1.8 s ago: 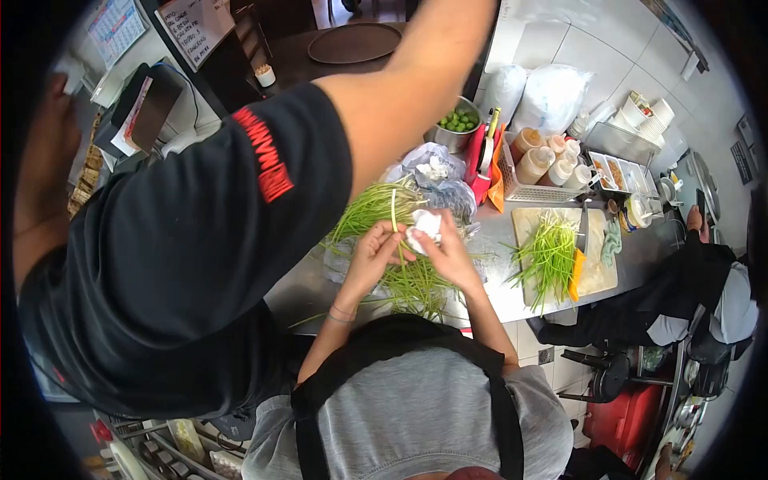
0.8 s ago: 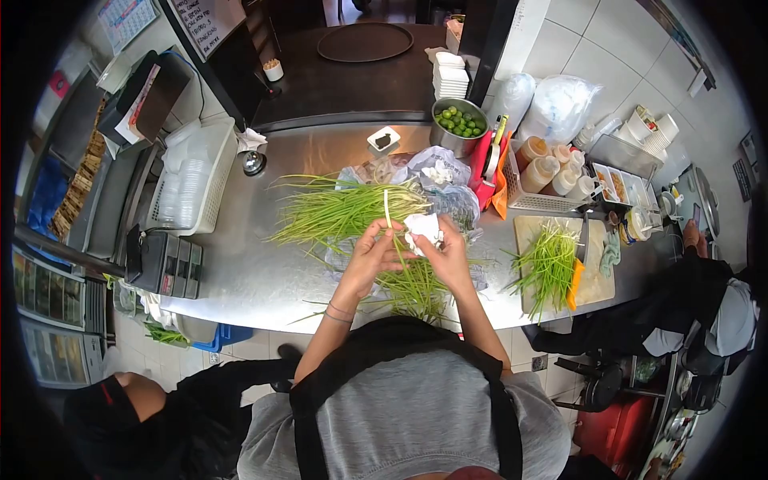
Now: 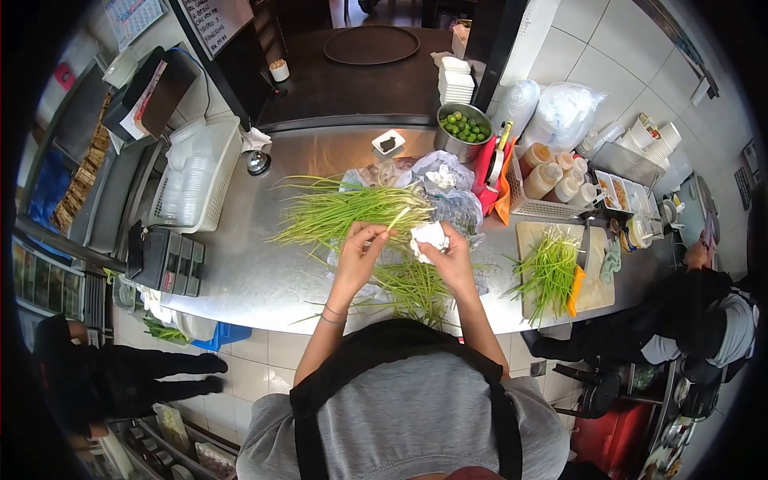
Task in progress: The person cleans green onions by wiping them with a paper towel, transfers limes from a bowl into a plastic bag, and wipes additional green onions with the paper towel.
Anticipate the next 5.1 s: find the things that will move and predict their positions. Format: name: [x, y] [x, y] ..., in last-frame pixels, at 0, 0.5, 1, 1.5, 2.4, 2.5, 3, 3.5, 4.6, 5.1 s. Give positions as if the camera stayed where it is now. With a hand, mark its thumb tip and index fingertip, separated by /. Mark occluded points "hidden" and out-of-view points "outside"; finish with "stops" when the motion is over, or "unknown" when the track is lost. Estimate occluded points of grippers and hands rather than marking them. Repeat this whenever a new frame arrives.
crumpled white paper towel: [428, 239] [410, 241] [415, 245] [414, 245] [424, 272] [421, 273] [391, 234] [408, 253] [414, 257] [408, 270]
green onion stalk: [386, 230] [388, 238] [389, 238] [394, 234] [342, 211] [343, 212] [372, 223] [342, 217] [326, 231] [344, 257]
left hand: [384, 235]/[390, 230] [387, 241]/[392, 237] [386, 239]/[392, 237] [392, 238]/[394, 236] [323, 197]/[330, 195] [326, 200]/[333, 198] [365, 217]/[369, 217] [327, 210]/[333, 207] [304, 218]/[312, 215] [327, 246]/[336, 246]
right hand: [419, 245]/[420, 232] [400, 249]/[408, 236] [408, 253]/[417, 243] [403, 252]/[407, 242] [417, 279]/[425, 272] [418, 279]/[424, 271] [388, 245]/[395, 233] [409, 263]/[412, 252] [407, 259]/[403, 245] [400, 272]/[399, 260]

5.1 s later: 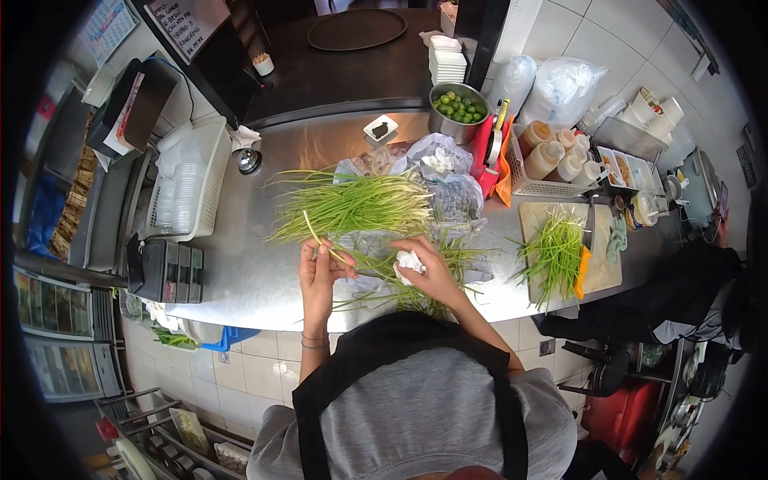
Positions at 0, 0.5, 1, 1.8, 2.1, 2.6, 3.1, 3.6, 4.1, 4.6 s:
crumpled white paper towel: [408, 264] [441, 254] [400, 273] [478, 258] [562, 239] [503, 243] [487, 253] [466, 249] [425, 232] [435, 249]
green onion stalk: [340, 257] [337, 269] [376, 266] [453, 265] [548, 254] hidden hidden hidden hidden hidden
green onion stalk: hidden hidden hidden hidden hidden hidden [359, 176] [353, 162] [395, 242] [388, 271]
left hand: [321, 247]/[330, 245] [319, 261]/[325, 258] [360, 264]/[365, 263] [442, 256]/[446, 231] [555, 426]/[599, 414] [470, 304]/[499, 282] [378, 174]/[378, 174] [364, 160]/[363, 154] [400, 239]/[398, 236] [389, 271]/[390, 272]
right hand: [400, 267]/[398, 254] [429, 255]/[427, 247] [397, 282]/[393, 266] [470, 260]/[465, 251] [555, 240]/[562, 235] [498, 240]/[503, 237] [482, 251]/[491, 243] [464, 252]/[469, 238] [420, 233]/[417, 229] [426, 248]/[424, 241]

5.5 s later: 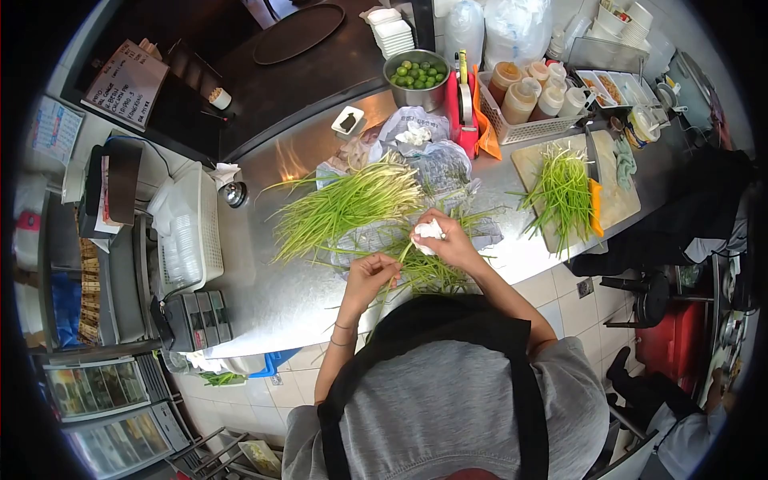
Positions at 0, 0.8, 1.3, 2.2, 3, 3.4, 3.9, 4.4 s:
crumpled white paper towel: [427, 234] [421, 236] [418, 240] [420, 251] [429, 233] [413, 248] [415, 254] [437, 251]
green onion stalk: [396, 266] [407, 255] [385, 255] [392, 262] [382, 241] [402, 241] [355, 227] [308, 234]
left hand: [398, 266]/[399, 267] [407, 249]/[411, 245] [383, 254]/[385, 251] [396, 253]/[395, 248] [377, 232]/[382, 231] [394, 218]/[398, 211] [309, 209]/[312, 201] [272, 221]/[276, 211]
right hand: [415, 239]/[417, 233] [422, 241]/[415, 231] [452, 241]/[451, 226] [432, 243]/[435, 239] [428, 228]/[427, 219] [398, 233]/[395, 229] [411, 256]/[417, 254] [420, 254]/[424, 242]

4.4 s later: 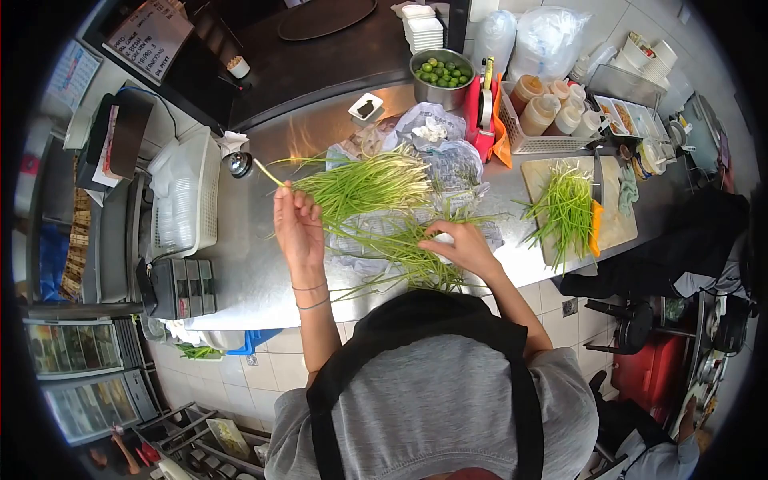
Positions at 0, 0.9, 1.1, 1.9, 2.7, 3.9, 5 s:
crumpled white paper towel: [443, 246] [445, 236] [446, 232] [451, 220] [447, 234] [426, 230] [433, 227]
green onion stalk: [318, 210] [333, 214] [444, 210] hidden hidden hidden hidden
green onion stalk: hidden hidden hidden hidden [351, 149] [383, 238] [384, 246]
left hand: [283, 191]/[289, 182] [309, 210]/[320, 207] [424, 161]/[436, 153] [446, 220]/[447, 195] [375, 151]/[374, 148] [383, 242]/[384, 238] [386, 244]/[382, 239]
right hand: [426, 246]/[430, 236] [452, 208]/[446, 211] [428, 242]/[424, 237] [453, 207]/[455, 198] [448, 219]/[446, 213] [436, 228]/[434, 221] [446, 223]/[446, 217]

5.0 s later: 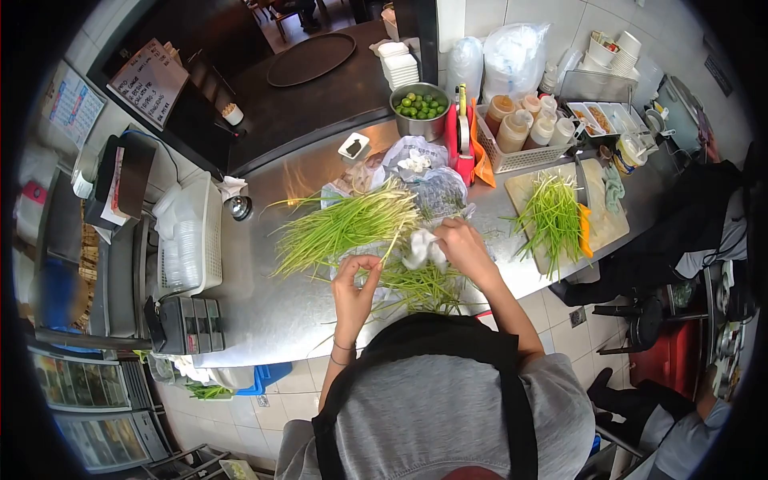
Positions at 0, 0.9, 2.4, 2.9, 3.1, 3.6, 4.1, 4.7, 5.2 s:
crumpled white paper towel: [422, 248] [414, 248] [400, 264] [405, 265] [415, 270] [402, 244] [392, 246] [404, 248] [398, 244]
green onion stalk: [378, 269] [385, 259] [389, 240] [382, 243] [367, 237] [372, 239] [374, 239] [355, 242] [380, 234]
left hand: [379, 267]/[375, 263] [398, 259]/[395, 255] [390, 232]/[394, 230] [370, 228]/[369, 229] [343, 222]/[343, 224] [351, 226]/[353, 228] [363, 236]/[365, 239] [330, 236]/[334, 238] [370, 230]/[372, 233]
right hand: [434, 243]/[434, 238] [418, 243]/[414, 231] [397, 257]/[404, 250] [399, 262]/[406, 253] [407, 266]/[408, 257] [391, 242]/[391, 233] [391, 252]/[390, 243] [404, 237]/[407, 229] [390, 242]/[391, 230]

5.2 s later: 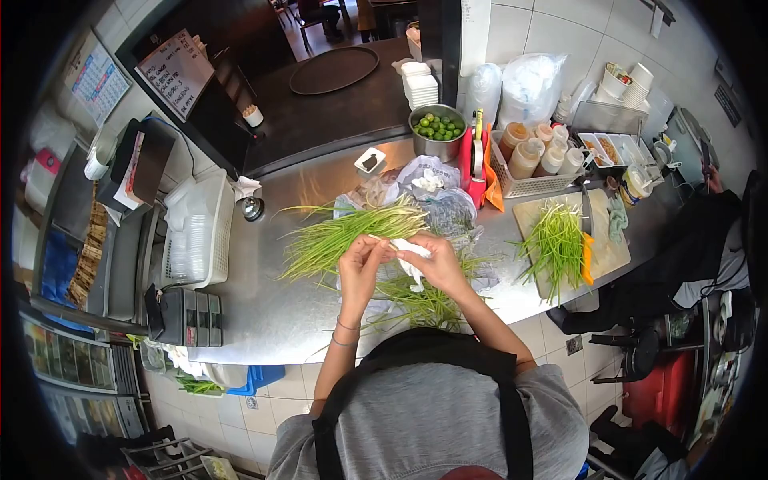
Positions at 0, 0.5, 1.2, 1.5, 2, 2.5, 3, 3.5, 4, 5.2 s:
crumpled white paper towel: [409, 258] [408, 274] [401, 266] [411, 275] [449, 268] hidden hidden hidden hidden hidden
green onion stalk: [392, 247] [352, 242] [383, 253] [351, 245] [335, 240] [561, 242] hidden hidden hidden hidden
left hand: [384, 243]/[385, 246] [332, 231]/[337, 233] [367, 239]/[369, 243] [307, 221]/[313, 221] [291, 226]/[296, 223] [555, 215]/[555, 215] [511, 439]/[579, 409] [154, 394]/[112, 356] [203, 359]/[202, 370] [220, 310]/[219, 309]
right hand: [402, 256]/[403, 244] [406, 276]/[405, 266] [388, 264]/[392, 254] [401, 277]/[404, 270] [441, 256]/[438, 252] [438, 284]/[433, 275] [427, 272]/[419, 264] [350, 273]/[351, 273] [109, 226]/[99, 218] [310, 133]/[313, 109]

